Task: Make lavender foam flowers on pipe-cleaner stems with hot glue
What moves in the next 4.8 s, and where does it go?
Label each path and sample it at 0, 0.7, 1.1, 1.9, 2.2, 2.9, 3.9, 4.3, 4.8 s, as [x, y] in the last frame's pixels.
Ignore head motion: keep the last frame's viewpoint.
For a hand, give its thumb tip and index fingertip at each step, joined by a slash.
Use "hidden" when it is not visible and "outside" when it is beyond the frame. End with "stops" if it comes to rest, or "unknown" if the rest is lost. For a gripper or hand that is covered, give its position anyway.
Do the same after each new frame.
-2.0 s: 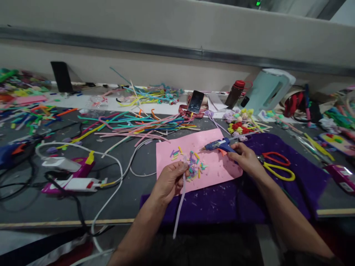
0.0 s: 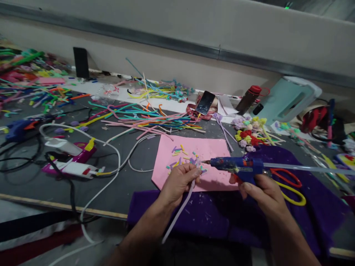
lavender pipe-cleaner flower stem: [188, 197] [189, 198] [189, 197] [189, 198] [189, 198] [188, 201] [183, 201] [184, 202] [184, 204]
blue hot glue gun: [240, 166] [239, 170] [240, 167] [240, 170] [240, 170] [225, 154] [222, 154] stops
left hand: [202, 169]/[197, 178] [204, 170]/[199, 177] [204, 170]/[199, 177] [204, 169]/[200, 179] [205, 170]/[200, 178] [202, 170]/[199, 181] [205, 175]/[209, 183] [208, 179]/[211, 189] [209, 181]/[212, 190]
right hand: [244, 185]/[246, 196] [243, 188]/[235, 181] [243, 186]/[237, 185] [243, 188]/[237, 186] [243, 188]/[240, 191] [227, 160]/[231, 152] [221, 171]/[220, 173] [223, 174]/[220, 175] [222, 177]/[218, 179]

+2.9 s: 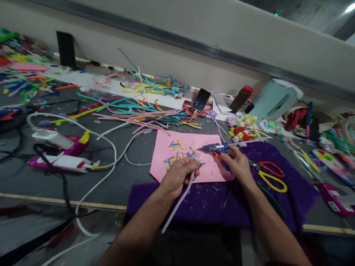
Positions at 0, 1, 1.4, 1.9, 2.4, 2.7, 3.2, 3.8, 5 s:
lavender pipe-cleaner flower stem: [187, 191] [182, 190] [183, 192] [183, 193] [183, 194] [183, 194] [181, 190] [177, 191] [189, 182]
left hand: [200, 162]/[197, 172] [203, 167]/[205, 174] [205, 170]/[207, 179] [206, 172]/[208, 180] [207, 173]/[209, 181] [207, 173]/[208, 181] [198, 160]/[201, 168] [198, 161]/[198, 169] [195, 158]/[197, 163]
right hand: [222, 154]/[225, 147] [218, 162]/[216, 164] [218, 165]/[216, 166] [218, 168]/[214, 170] [217, 169]/[214, 173] [217, 170]/[211, 172] [216, 162]/[210, 162] [209, 163]/[204, 148] [214, 158]/[211, 156]

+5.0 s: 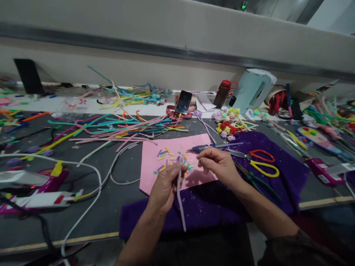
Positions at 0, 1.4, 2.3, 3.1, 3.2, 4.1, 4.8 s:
lavender pipe-cleaner flower stem: [179, 192] [167, 210] [166, 207] [159, 215] [157, 214] [159, 216] [160, 216]
blue hot glue gun: [206, 149] [211, 150] [224, 133] [219, 157] [222, 163] [214, 171] [213, 173]
left hand: [181, 165]/[185, 170] [173, 176]/[178, 176] [169, 176]/[174, 175] [170, 177]/[175, 181] [171, 176]/[175, 182] [176, 179]/[176, 186] [176, 179]/[176, 187]
right hand: [200, 162]/[197, 160] [217, 158]/[218, 154] [223, 158]/[223, 146] [223, 175]/[219, 174] [225, 180]/[224, 185] [219, 188]/[215, 183] [217, 190]/[215, 186]

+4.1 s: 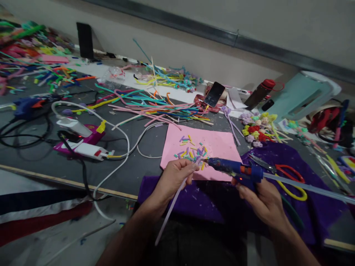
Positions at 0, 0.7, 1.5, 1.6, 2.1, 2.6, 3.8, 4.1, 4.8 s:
lavender pipe-cleaner flower stem: [177, 194] [177, 194] [177, 194] [177, 194] [178, 189] [178, 190] [173, 192] [172, 190] [173, 188]
blue hot glue gun: [240, 170] [237, 171] [239, 171] [236, 172] [240, 149] [234, 145] [227, 140] stops
left hand: [198, 166]/[196, 173] [198, 166]/[195, 173] [198, 165]/[197, 172] [198, 165]/[197, 172] [196, 162]/[195, 168] [196, 163]/[195, 169] [188, 158]/[190, 162] [186, 156]/[188, 160] [187, 158]/[190, 163]
right hand: [240, 189]/[236, 182] [239, 190]/[236, 185] [239, 190]/[236, 185] [238, 190]/[235, 184] [240, 163]/[242, 164] [235, 153]/[241, 146] [234, 154]/[231, 155] [221, 151]/[218, 151] [204, 157]/[202, 158]

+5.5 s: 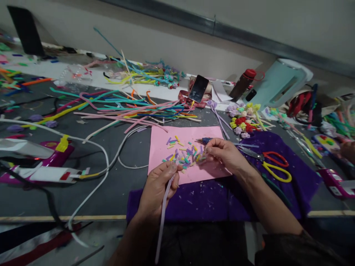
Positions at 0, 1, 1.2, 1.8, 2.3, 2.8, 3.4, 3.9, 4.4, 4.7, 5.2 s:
lavender pipe-cleaner flower stem: [164, 203] [165, 204] [166, 202] [169, 204] [177, 202] [171, 206] [172, 206] [176, 202] [177, 200] [177, 199] [176, 207]
small lavender petal piece: [205, 154] [213, 146] [214, 142] [205, 146] [194, 155] hidden hidden hidden hidden hidden hidden
left hand: [177, 165]/[181, 170] [179, 165]/[181, 169] [179, 165]/[182, 169] [184, 162]/[186, 166] [188, 160]/[187, 168] [182, 162]/[180, 171] [184, 165]/[180, 172] [188, 166]/[184, 170] [190, 167]/[186, 175] [192, 169]/[188, 177] [194, 171]/[188, 177]
right hand: [208, 150]/[209, 151] [217, 144]/[216, 147] [219, 141]/[217, 144] [210, 148]/[208, 146] [197, 161]/[197, 159] [201, 160]/[197, 158] [216, 145]/[210, 140] [191, 168]/[190, 168] [195, 169]/[197, 171] [198, 167]/[196, 169] [200, 171]/[198, 173]

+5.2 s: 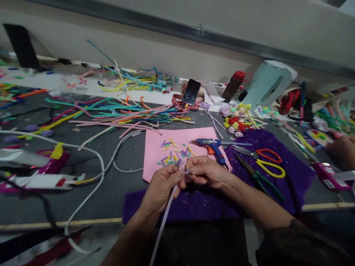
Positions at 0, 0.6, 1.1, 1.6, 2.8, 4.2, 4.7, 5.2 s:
lavender pipe-cleaner flower stem: [168, 207] [165, 210] [164, 207] [166, 210] [165, 211] [183, 196] [182, 198] [171, 199]
left hand: [185, 171]/[181, 178] [181, 168]/[179, 179] [184, 171]/[186, 178] [189, 175]/[191, 183] [189, 175]/[190, 183] [181, 171]/[182, 165] [182, 172]/[180, 173] [177, 169]/[175, 174]
right hand: [191, 171]/[190, 173] [192, 166]/[189, 163] [199, 163]/[196, 166] [200, 165]/[195, 167] [198, 170]/[190, 170] [180, 178]/[184, 188] [180, 181]/[186, 190] [217, 148]/[214, 153]

